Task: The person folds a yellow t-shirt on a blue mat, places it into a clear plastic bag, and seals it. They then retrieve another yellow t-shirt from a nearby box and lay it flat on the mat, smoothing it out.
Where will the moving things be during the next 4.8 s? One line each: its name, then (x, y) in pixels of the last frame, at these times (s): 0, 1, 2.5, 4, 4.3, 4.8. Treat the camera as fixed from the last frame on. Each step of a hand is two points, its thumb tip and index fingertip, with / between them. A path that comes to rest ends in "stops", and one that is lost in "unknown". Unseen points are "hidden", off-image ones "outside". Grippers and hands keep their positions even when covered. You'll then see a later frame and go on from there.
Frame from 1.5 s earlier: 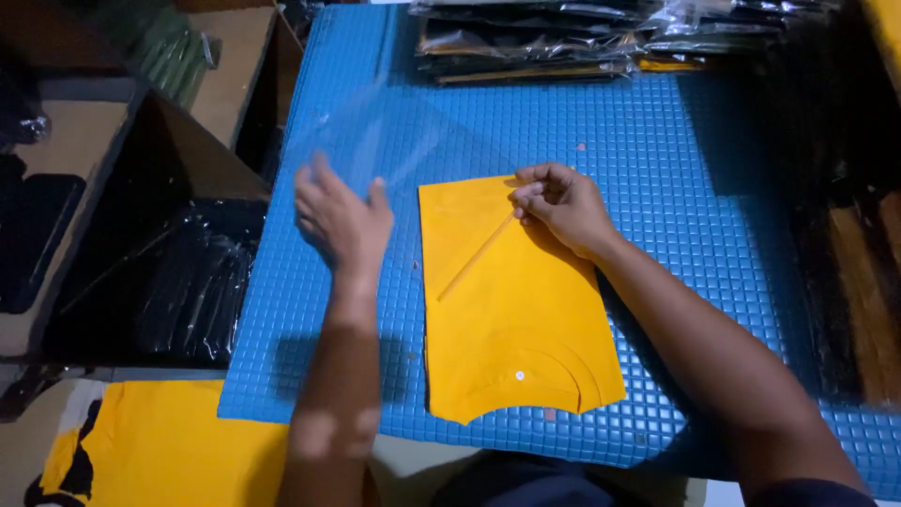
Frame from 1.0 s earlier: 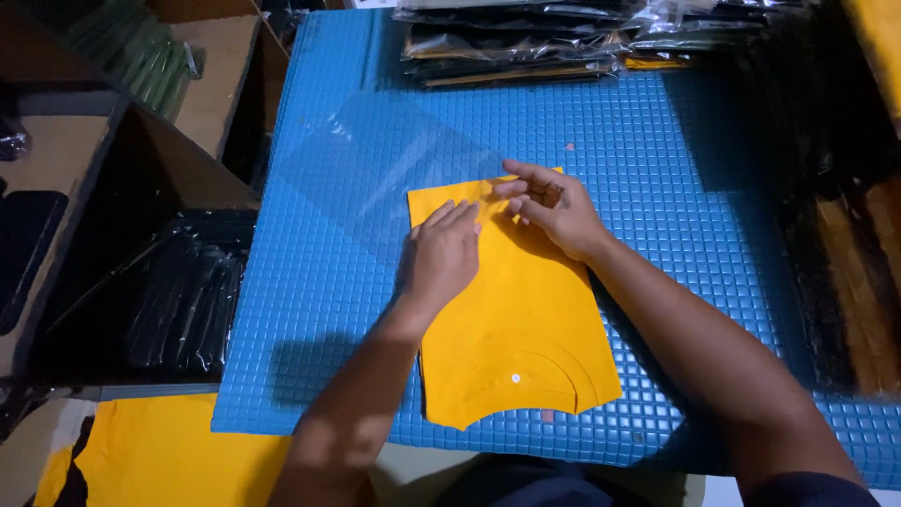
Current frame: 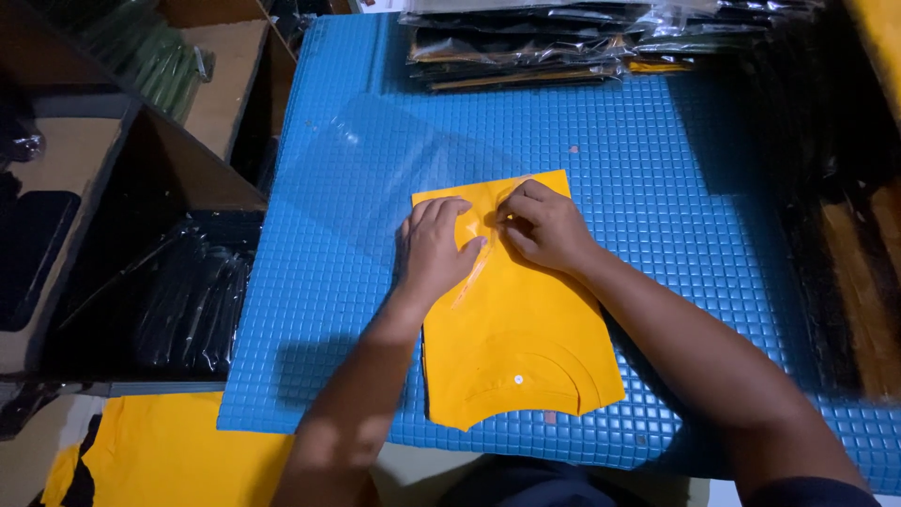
clear plastic bag: (394, 186) (407, 186) (517, 248) (637, 202) (592, 222) (592, 242)
left hand: (477, 243)/(468, 209) (443, 204)/(444, 206) (376, 178)/(398, 151) (414, 186)/(421, 151) (427, 198)/(441, 158) (391, 195)/(423, 159)
right hand: (503, 220)/(500, 218) (492, 239)/(477, 227) (478, 242)/(452, 224) (679, 93)/(615, 21) (537, 161)/(525, 117) (564, 146)/(480, 140)

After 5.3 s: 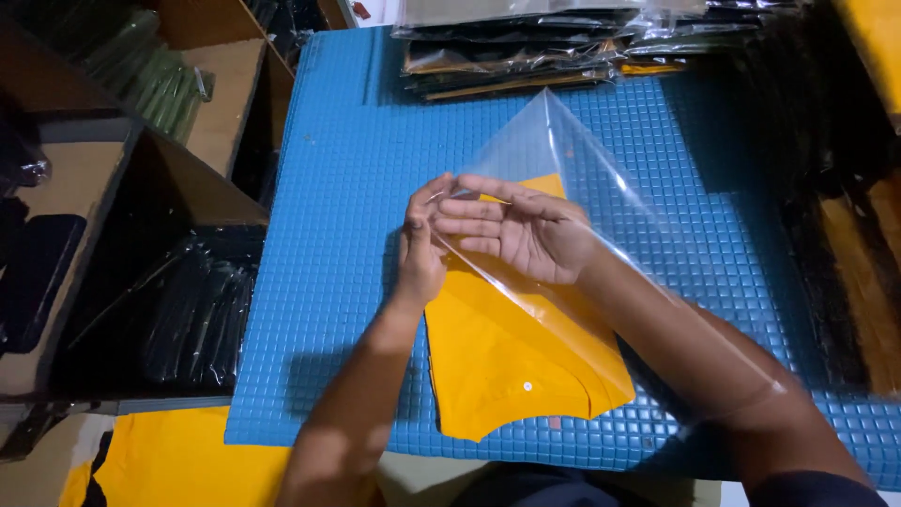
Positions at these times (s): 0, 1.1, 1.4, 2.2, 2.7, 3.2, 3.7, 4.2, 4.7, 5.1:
clear plastic bag: (591, 253) (462, 215) (453, 187) (439, 175) (382, 194) (388, 200) (381, 190) (367, 183) (362, 190) (368, 182)
left hand: (409, 220)/(439, 180) (379, 278)/(304, 202) (569, 390)/(522, 273) (351, 223)/(302, 176) (308, 215)/(279, 184) (465, 284)/(451, 195) (418, 238)/(434, 187) (395, 200)/(407, 180) (384, 201)/(411, 219) (408, 200)/(427, 190)
right hand: (514, 200)/(459, 179) (369, 197)/(351, 142) (372, 214)/(363, 171) (374, 159)/(356, 106) (346, 245)/(316, 202) (358, 208)/(354, 189) (391, 227)/(374, 207) (519, 271)/(565, 199) (538, 292)/(589, 254) (535, 295)/(588, 269)

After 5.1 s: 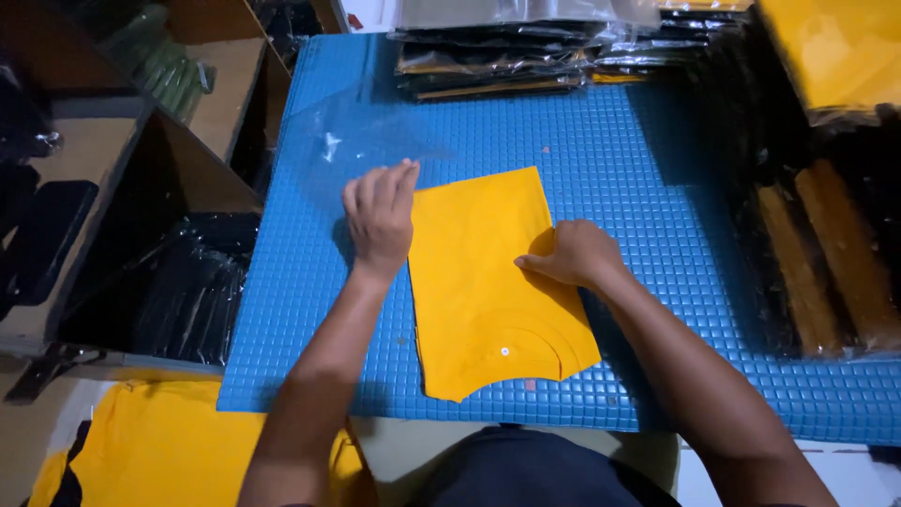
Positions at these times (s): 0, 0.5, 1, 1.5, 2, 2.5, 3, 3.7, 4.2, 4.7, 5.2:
yellow t-shirt: (490, 284) (510, 285) (533, 281) (510, 286) (498, 293) (498, 288) (492, 285) (484, 282) (510, 270) (517, 267) (519, 266)
left hand: (402, 177)/(420, 168) (428, 214)/(406, 176) (491, 221)/(447, 176) (450, 221)/(442, 177) (412, 213)/(423, 193) (437, 205)/(438, 222) (426, 204)/(427, 223) (422, 203)/(424, 218) (427, 216)/(417, 210) (444, 226)/(440, 218) (431, 228)/(436, 221)
right hand: (515, 267)/(561, 247) (560, 270)/(549, 216) (569, 260)/(538, 206) (491, 289)/(477, 251) (482, 312)/(468, 283) (486, 323)/(472, 279) (476, 351)/(470, 338) (468, 379)/(452, 340) (541, 355)/(524, 336) (534, 349)/(529, 324) (543, 336)/(543, 320)

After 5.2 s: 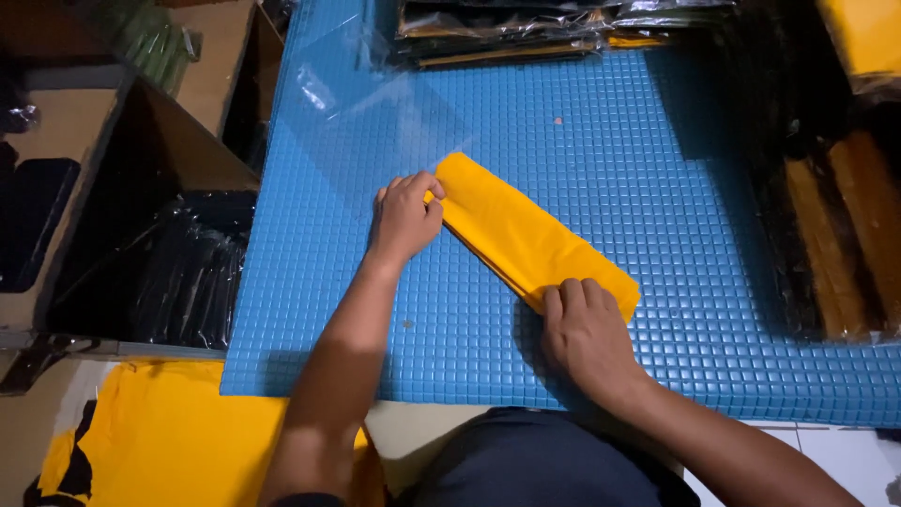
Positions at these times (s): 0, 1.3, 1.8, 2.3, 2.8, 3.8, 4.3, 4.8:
yellow t-shirt: (529, 245) (544, 277) (521, 264) (507, 265) (517, 284) (548, 255) stops
left hand: (433, 204)/(438, 196) (432, 195)/(429, 160) (445, 185)/(436, 187) (423, 167)/(411, 184) (458, 186)/(440, 194) (419, 170)/(409, 166) (421, 168)/(413, 164) (406, 153)/(410, 160)
right hand: (549, 316)/(551, 299) (559, 260)/(483, 237) (522, 265)/(497, 227) (549, 304)/(488, 222) (488, 253)/(466, 189) (533, 224)/(518, 165) stops

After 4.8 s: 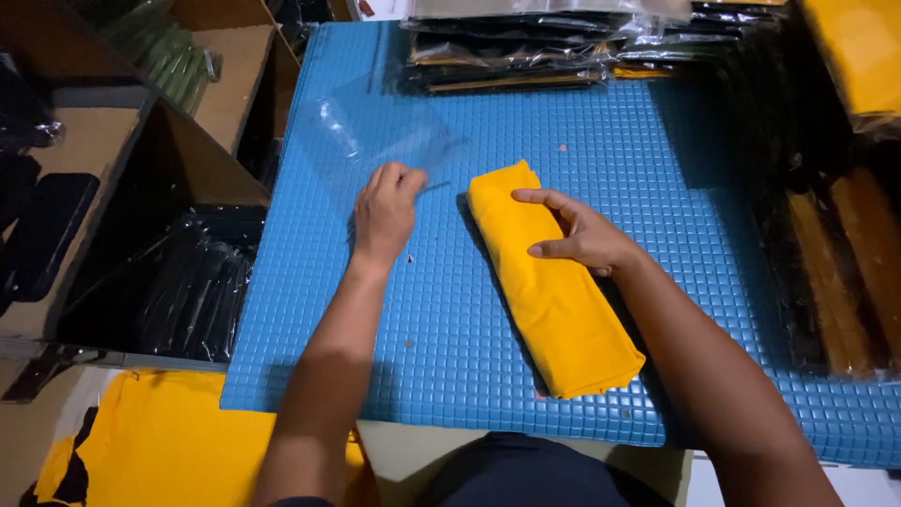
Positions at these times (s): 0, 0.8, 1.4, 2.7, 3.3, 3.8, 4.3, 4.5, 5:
yellow t-shirt: (549, 282) (550, 284) (515, 291) (486, 277) (473, 277) (475, 271) (473, 250) (470, 243) (450, 212)
clear plastic bag: (383, 138) (388, 144) (392, 143) (397, 165) (406, 173) (403, 169) (412, 180) (409, 181) (392, 178)
left hand: (415, 178)/(419, 185) (406, 185)/(421, 180) (418, 200)/(418, 161) (428, 215)/(464, 212) (418, 255)/(413, 212) (421, 254)/(407, 246) (420, 268)/(419, 258) (425, 270)/(424, 259) (424, 274)/(416, 254)
right hand: (535, 253)/(519, 195) (537, 256)/(518, 198) (490, 251)/(455, 207) (468, 235)/(451, 188) (462, 283)/(449, 205) (475, 269)/(459, 212) (478, 236)/(471, 192) (477, 228)/(471, 182) (451, 201)/(447, 161)

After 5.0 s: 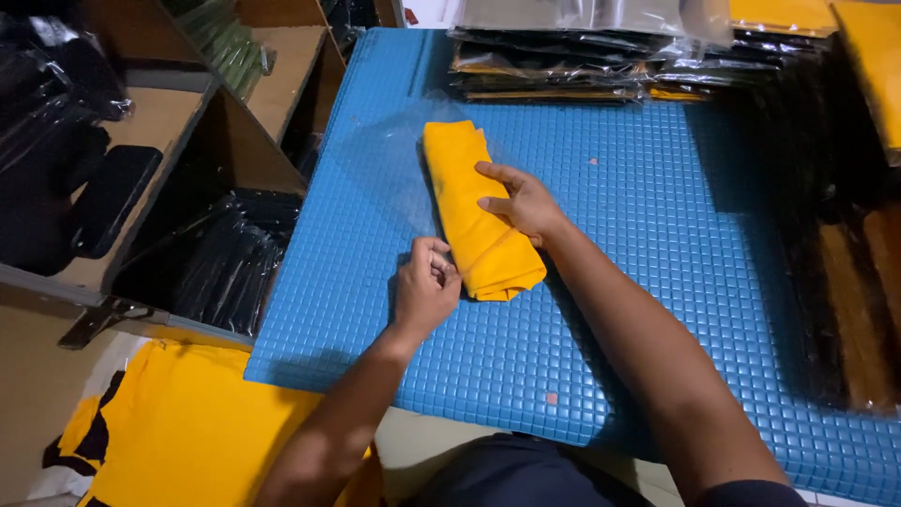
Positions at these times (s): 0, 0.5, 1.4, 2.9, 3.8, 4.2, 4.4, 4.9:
yellow t-shirt: (479, 214) (480, 211) (460, 178) (452, 161) (446, 165) (446, 169) (449, 169) (442, 183)
left hand: (450, 270)/(444, 250) (443, 270)/(439, 248) (449, 274)/(448, 251) (461, 255)/(470, 228) (457, 249)/(470, 227) (453, 243)/(457, 215) (448, 233)/(448, 213) (407, 237)/(403, 228)
right hand: (482, 204)/(480, 166) (501, 229)/(480, 188) (503, 205)/(505, 208) (490, 191)/(486, 178) (483, 193)/(487, 163) (459, 178)/(473, 167) (460, 175)/(470, 170) (438, 230)/(422, 194)

